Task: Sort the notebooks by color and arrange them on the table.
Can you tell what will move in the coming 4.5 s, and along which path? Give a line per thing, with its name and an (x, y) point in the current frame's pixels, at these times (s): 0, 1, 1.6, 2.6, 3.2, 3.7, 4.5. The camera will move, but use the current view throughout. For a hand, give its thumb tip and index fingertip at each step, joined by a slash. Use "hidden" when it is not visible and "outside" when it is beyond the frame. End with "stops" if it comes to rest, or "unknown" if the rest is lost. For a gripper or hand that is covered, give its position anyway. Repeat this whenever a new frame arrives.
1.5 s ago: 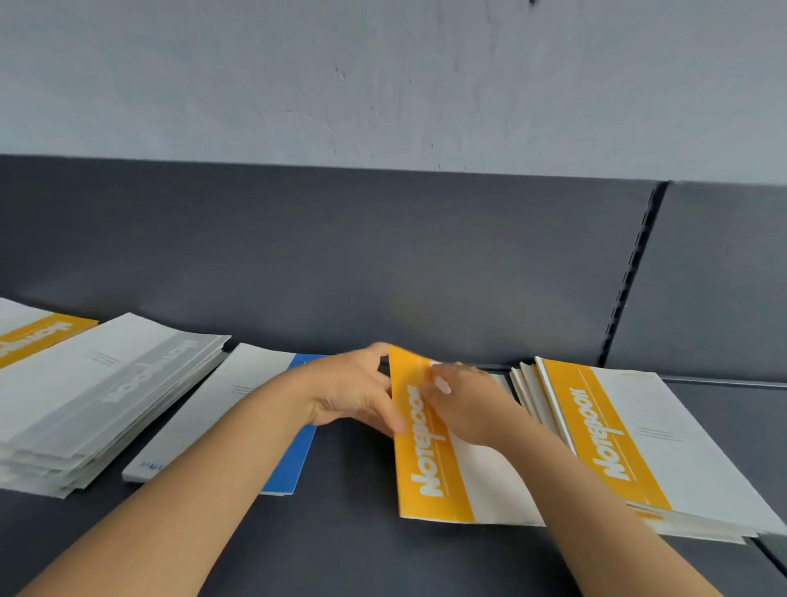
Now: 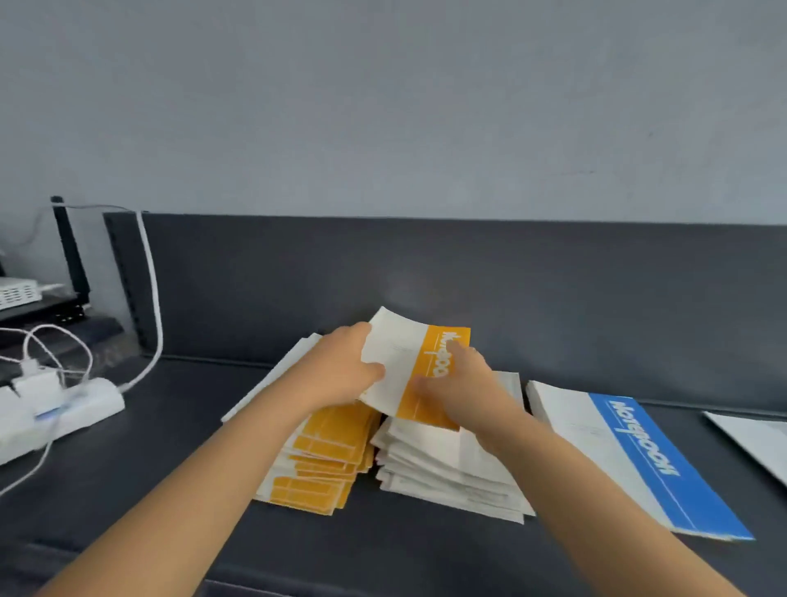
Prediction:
yellow and white notebook: (416, 367) (323, 380) (323, 380) (323, 380) (323, 380) hidden hidden
gray and white notebook: (756, 441) (756, 441) outside (453, 417) (437, 388) stops
left hand: (382, 362)/(375, 340) (668, 421)/(609, 370) outside/(771, 424) (450, 388)/(426, 356) (755, 390)/(673, 341) outside outside
right hand: (411, 377)/(419, 359) (672, 404)/(691, 394) outside (477, 400)/(480, 390) (736, 401)/(764, 418) outside outside

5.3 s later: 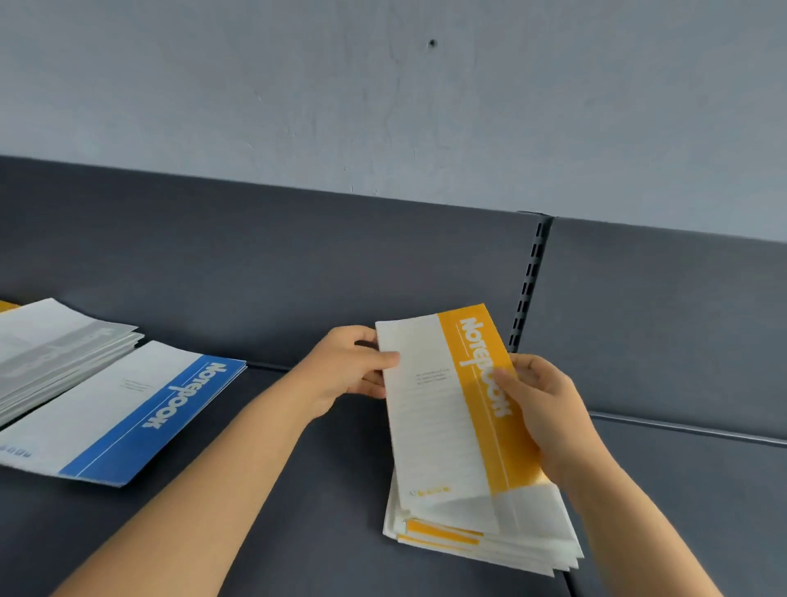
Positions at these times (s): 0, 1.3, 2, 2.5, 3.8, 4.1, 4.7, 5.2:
yellow and white notebook: (457, 404) outside outside stops
gray and white notebook: (498, 511) (498, 511) (498, 511) (463, 457) outside (9, 374) (28, 359) (28, 359)
yellow and white notebook: hidden hidden hidden hidden hidden hidden (310, 430) (457, 454)
left hand: (397, 359)/(399, 349) outside (216, 365)/(227, 360) (447, 441)/(422, 426) outside (6, 347)/(39, 316) (127, 348)/(145, 328) (436, 419)/(410, 414)
right hand: (493, 368)/(490, 363) outside (243, 384)/(288, 379) (458, 414)/(497, 420) (35, 331)/(85, 304) (18, 353)/(77, 330) (199, 352)/(207, 364) (461, 409)/(494, 405)

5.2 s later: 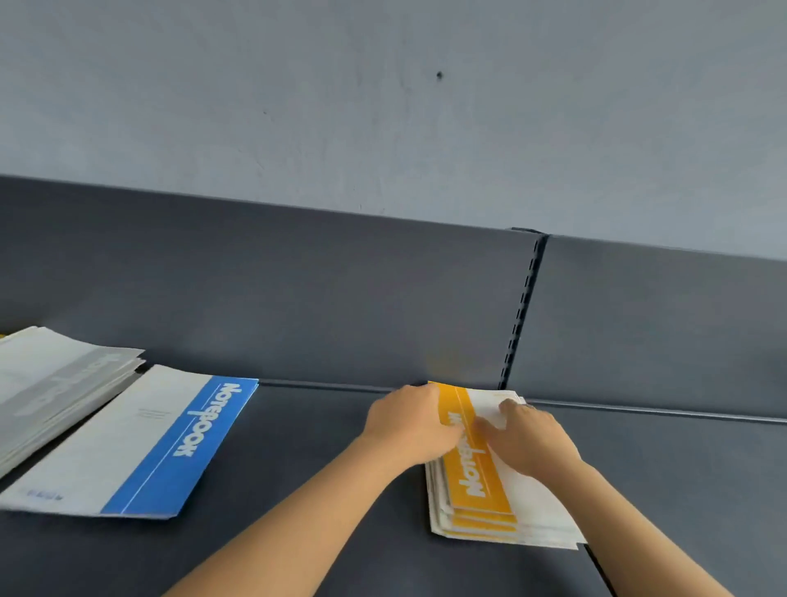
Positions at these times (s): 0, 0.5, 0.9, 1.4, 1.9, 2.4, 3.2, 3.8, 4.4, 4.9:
yellow and white notebook: (498, 453) (498, 427) (463, 449) (110, 362) outside outside stops
gray and white notebook: hidden (549, 493) (549, 493) (549, 493) (549, 493) (549, 493) (549, 493) (452, 427) (158, 393) (89, 420)
left hand: (462, 422)/(436, 419) (458, 414)/(464, 386) (441, 389)/(431, 388) (67, 334)/(91, 317) outside outside (435, 423)/(396, 423) (409, 393)/(418, 379) (135, 351)/(133, 294) outside/(29, 349)
right hand: (477, 411)/(501, 404) (477, 391)/(474, 396) (421, 398)/(446, 402) (169, 304)/(172, 332) outside outside (460, 423)/(479, 425) (458, 400)/(471, 375) (150, 390)/(189, 353) outside/(49, 373)

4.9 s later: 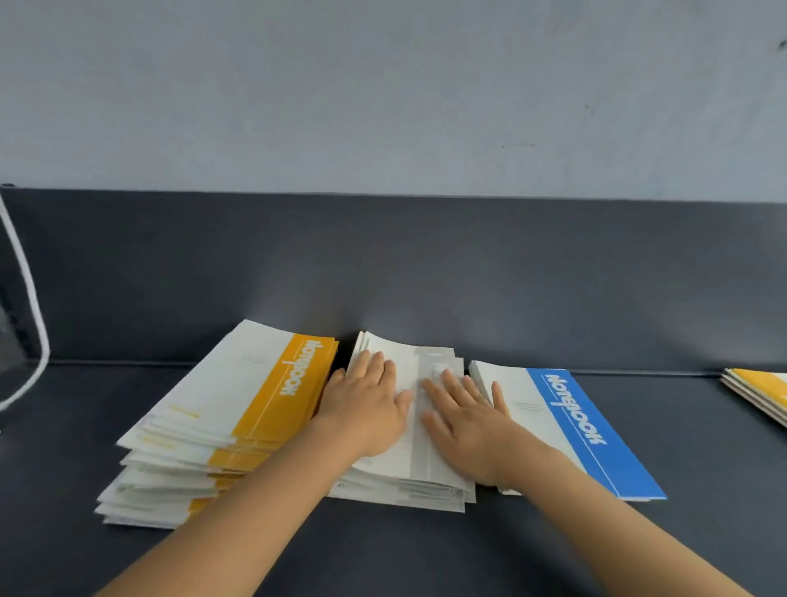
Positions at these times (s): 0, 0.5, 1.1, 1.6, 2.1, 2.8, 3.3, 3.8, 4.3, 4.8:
gray and white notebook: (412, 412) (360, 371) stops
yellow and white notebook: (765, 388) (765, 388) outside outside outside (366, 413) (318, 325) (260, 375) (237, 381) (237, 381)
left hand: (407, 385)/(390, 352) (601, 372)/(547, 313) outside outside/(780, 340) outside/(767, 338) (349, 376)/(383, 329) (235, 318)/(255, 305) (244, 360)/(240, 339) (321, 348)/(310, 323) (765, 426)/(691, 400)
right hand: (425, 408)/(423, 373) (615, 390)/(633, 346) outside outside outside (337, 363)/(348, 304) (343, 312)/(343, 322) (285, 360)/(303, 349) (346, 362)/(376, 355) (747, 402)/(757, 404)

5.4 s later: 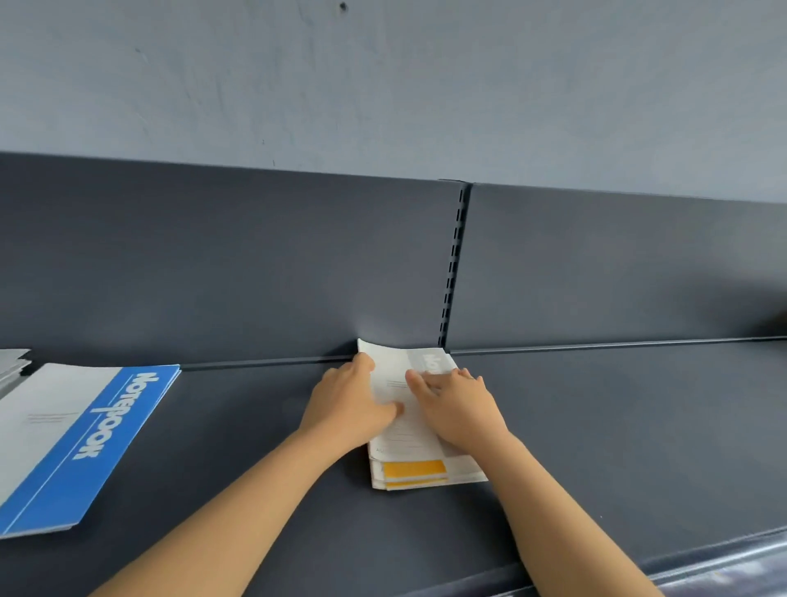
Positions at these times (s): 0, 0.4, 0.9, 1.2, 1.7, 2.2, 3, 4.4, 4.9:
gray and white notebook: (412, 400) (407, 374) (111, 363) outside outside outside stops
yellow and white notebook: hidden (426, 396) (426, 396) (426, 396) (426, 396) (426, 396) (408, 413) (448, 382) (356, 391)
left hand: (404, 400)/(375, 362) (392, 370)/(373, 311) (117, 352)/(114, 274) outside outside (225, 397)/(215, 361) (380, 372)/(358, 320) (383, 353)/(391, 349) (323, 312)/(323, 298)
right hand: (419, 373)/(417, 391) (418, 354)/(429, 347) (125, 381)/(168, 337) outside outside (239, 403)/(273, 366) (400, 362)/(410, 345) (476, 296)/(474, 327) (375, 348)/(372, 324)

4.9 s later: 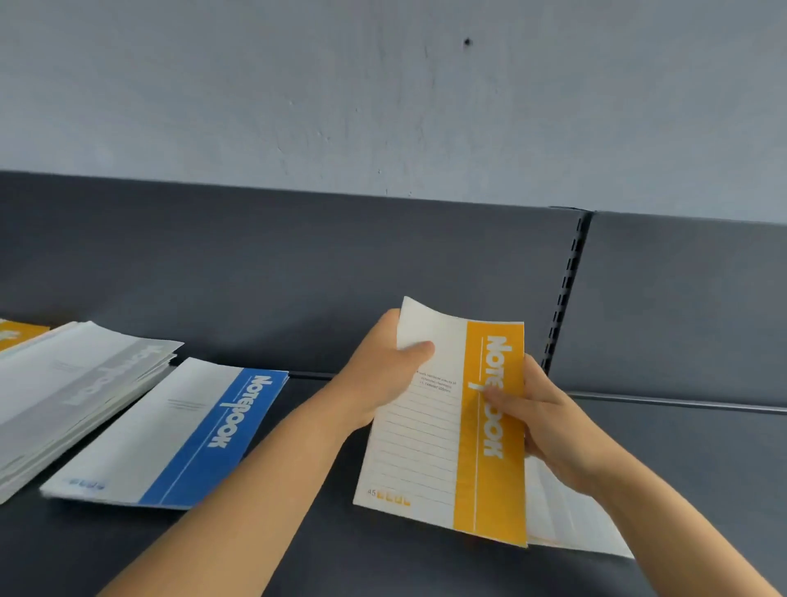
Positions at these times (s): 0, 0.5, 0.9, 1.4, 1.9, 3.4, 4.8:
yellow and white notebook: (449, 421) (153, 366) (11, 353) (26, 359) (26, 359) (26, 359) hidden
gray and white notebook: (568, 517) (568, 517) (568, 517) (568, 517) (568, 517) (265, 391) (76, 380)
left hand: (431, 338)/(430, 323) (13, 340)/(27, 314) outside outside (378, 407)/(370, 376) (271, 355)/(263, 350) (440, 416)/(421, 399)
right hand: (482, 381)/(478, 355) (90, 339)/(79, 324) outside outside/(57, 329) (420, 412)/(459, 407) (286, 372)/(337, 330) (467, 413)/(493, 396)

